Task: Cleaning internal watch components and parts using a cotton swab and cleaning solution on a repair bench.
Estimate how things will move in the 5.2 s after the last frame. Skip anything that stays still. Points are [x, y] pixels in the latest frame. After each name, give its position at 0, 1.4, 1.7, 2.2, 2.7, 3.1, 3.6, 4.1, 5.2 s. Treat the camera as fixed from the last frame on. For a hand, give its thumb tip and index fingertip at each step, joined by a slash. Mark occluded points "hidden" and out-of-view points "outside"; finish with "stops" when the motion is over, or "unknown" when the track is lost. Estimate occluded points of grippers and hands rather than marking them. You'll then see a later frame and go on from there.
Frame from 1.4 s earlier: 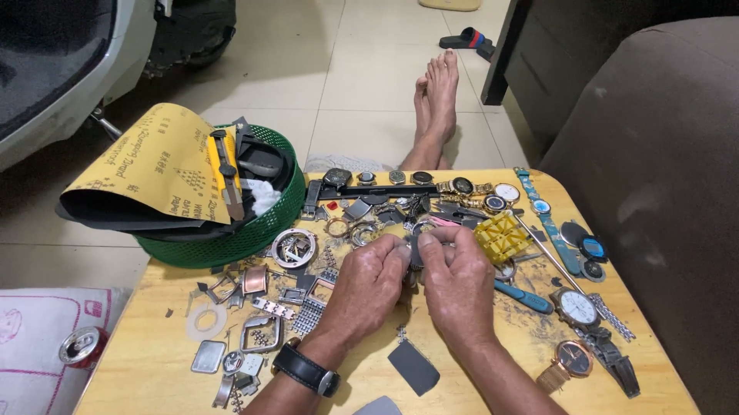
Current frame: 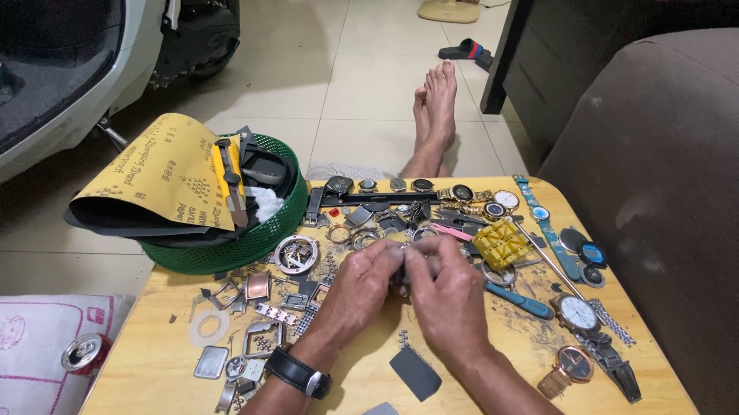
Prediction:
small dark sandpaper piece: [401, 271] [405, 265] [402, 271] [401, 274] [402, 277] [407, 267] [408, 262] [406, 261] [411, 257]
silver watch with link band: [404, 251] hidden hidden hidden [405, 255] [402, 280] stops

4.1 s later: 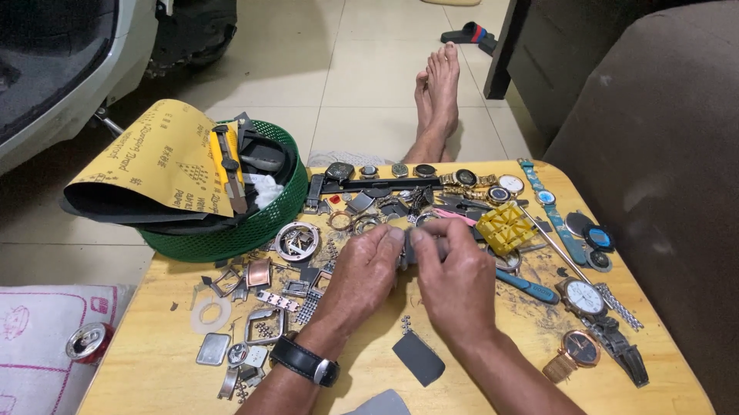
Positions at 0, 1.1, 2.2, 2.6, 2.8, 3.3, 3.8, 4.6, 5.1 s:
small dark sandpaper piece: [410, 247] [415, 243] [407, 252] [416, 238] [419, 235] [422, 239] [431, 243] [425, 279] [425, 279]
silver watch with link band: [403, 261] [406, 261] [407, 234] [416, 260] [415, 258] [415, 253] [412, 248] [407, 255] [408, 257]
blue toothbrush: [510, 280] [510, 280] [510, 280] [510, 280] [510, 280] [510, 280] [510, 280] [457, 255] [473, 272]
left hand: [398, 234]/[405, 259] [403, 239]/[408, 261] [401, 237]/[411, 243] [408, 247]/[416, 259] [410, 249]/[418, 263] [410, 259]/[420, 257] [405, 256]/[416, 249] [391, 252]/[396, 237] [397, 255]/[399, 248]
right hand: [418, 236]/[420, 232] [422, 233]/[426, 230] [419, 249]/[422, 242] [425, 241]/[425, 238] [429, 234]/[429, 230] [431, 239]/[433, 235] [446, 234]/[450, 230] [471, 261]/[472, 250] [468, 216]/[470, 209]

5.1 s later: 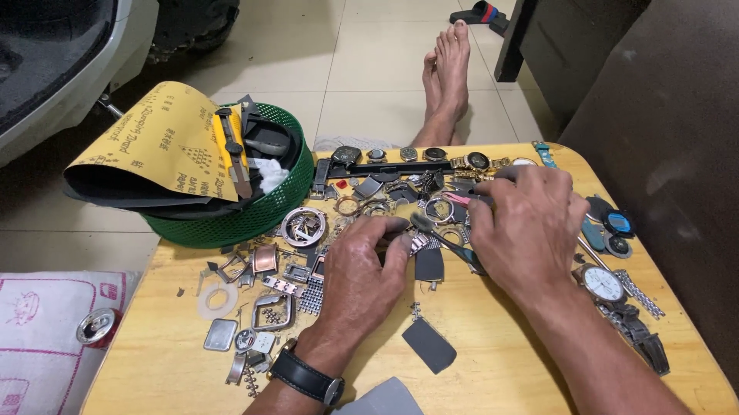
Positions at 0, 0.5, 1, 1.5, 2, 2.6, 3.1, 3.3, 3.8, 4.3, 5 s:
silver watch with link band: [416, 243] [413, 242] [392, 262] stops
pink tweezers: [458, 198] [440, 182] [293, 164] [299, 163] [396, 224] [573, 172] [629, 156] [633, 151] [565, 173] [524, 177] [425, 218]
white cotton wad: hidden hidden [266, 168] [286, 167] [378, 207] [561, 144] [611, 137] [615, 133] [549, 157] [509, 160] [409, 204]
rose gold watch: [601, 338] [601, 338] [601, 338] [601, 338] [601, 338] [617, 336] [631, 335] [641, 344] [550, 274] [474, 216] [394, 211]
left hand: [405, 240]/[407, 234] [396, 235]/[402, 225] [314, 209]/[319, 195] [293, 201]/[294, 191] [362, 210]/[365, 190] [515, 275]/[511, 279] [617, 330]/[603, 319] [653, 378]/[626, 332] [571, 332]/[564, 315] [473, 218]/[475, 219] [389, 219]/[393, 187]
right hand: [479, 199]/[481, 192] [454, 195]/[451, 192] [309, 166]/[307, 163] [327, 168]/[318, 172] [405, 245]/[398, 221] [573, 189]/[564, 190] [635, 179]/[621, 177] [638, 173]/[626, 173] [571, 191]/[562, 188] [532, 193]/[527, 187] [440, 228]/[438, 223]

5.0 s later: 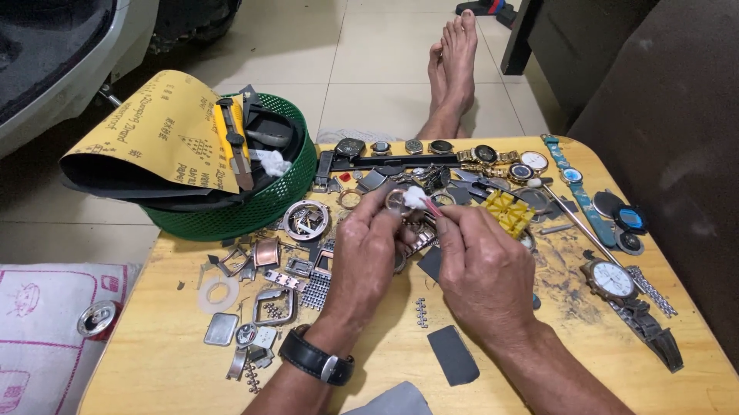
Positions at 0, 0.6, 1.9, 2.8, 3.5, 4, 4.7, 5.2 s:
pink tweezers: [433, 209] [421, 219] [432, 221] [425, 221] [435, 221] [428, 221] [426, 216] [434, 216]
white cotton wad: [415, 197] [404, 209] [415, 208] [402, 213] [413, 207] [406, 208] [406, 203] [413, 203]
rose gold watch: [400, 204] [412, 208] [412, 219] [407, 219] [409, 215] [409, 218] [408, 215] [406, 212]
left hand: [394, 211]/[398, 180] [408, 228]/[410, 204] [411, 240]/[409, 212] [389, 215]/[402, 218] [398, 229]/[409, 211] [401, 233]/[410, 215] [401, 232]/[410, 216] [396, 228]/[400, 211]
right hand: [446, 222]/[444, 216] [438, 233]/[433, 227] [443, 239]/[439, 227] [443, 246]/[440, 226] [450, 240]/[445, 226] [443, 236]/[439, 224] [444, 233]/[439, 220] [451, 234]/[447, 220]

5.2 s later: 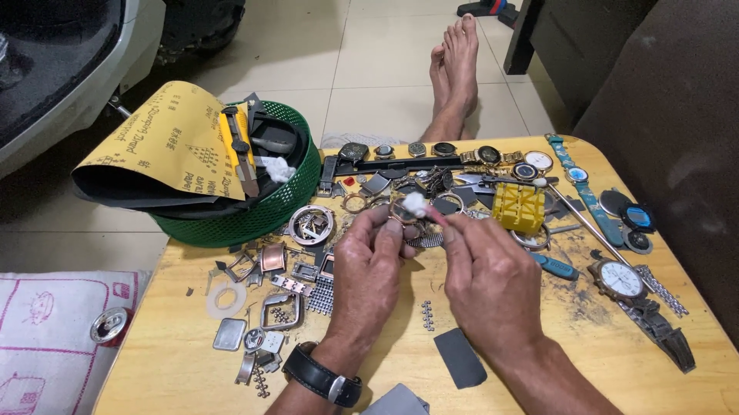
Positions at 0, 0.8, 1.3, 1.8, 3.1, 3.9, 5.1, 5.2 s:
pink tweezers: [436, 217] [426, 229] [435, 225] [430, 228] [423, 231] [426, 233] [424, 232] [428, 226]
white cotton wad: [415, 204] [402, 214] [414, 213] [408, 216] [402, 214] [404, 218] [403, 216] [408, 211]
left hand: [399, 229]/[402, 213] [385, 214]/[398, 219] [397, 226]/[410, 217] [395, 228]/[400, 212] [390, 217]/[404, 217] [385, 220]/[398, 224] [393, 226]/[401, 209] [403, 230]/[415, 224]
right hand: [453, 235]/[450, 221] [440, 252]/[434, 226] [453, 242]/[446, 230] [448, 245]/[442, 231] [435, 249]/[431, 228] [436, 255]/[429, 230] [438, 248]/[430, 230] [441, 241]/[432, 226]

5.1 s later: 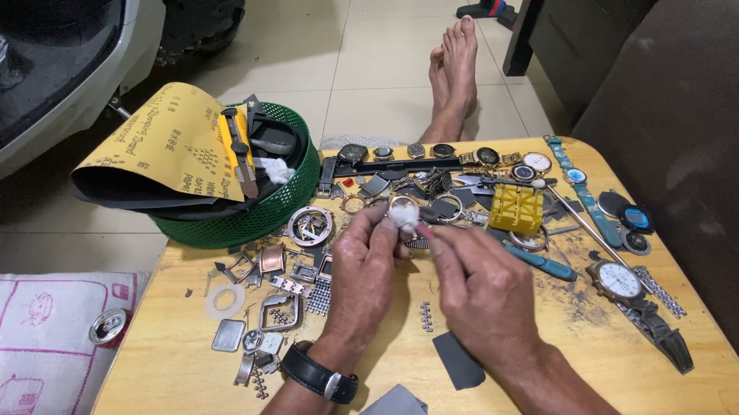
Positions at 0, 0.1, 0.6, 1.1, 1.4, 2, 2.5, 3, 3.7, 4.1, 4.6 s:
left hand: [393, 226]/[400, 209] [403, 230]/[415, 223] [390, 214]/[402, 218] [396, 219]/[405, 224] [384, 223]/[399, 219] [391, 225]/[402, 213] [391, 219]/[399, 226] [396, 221]/[405, 224] [391, 221]/[407, 224] [390, 216]/[406, 230] [389, 218]/[398, 227]

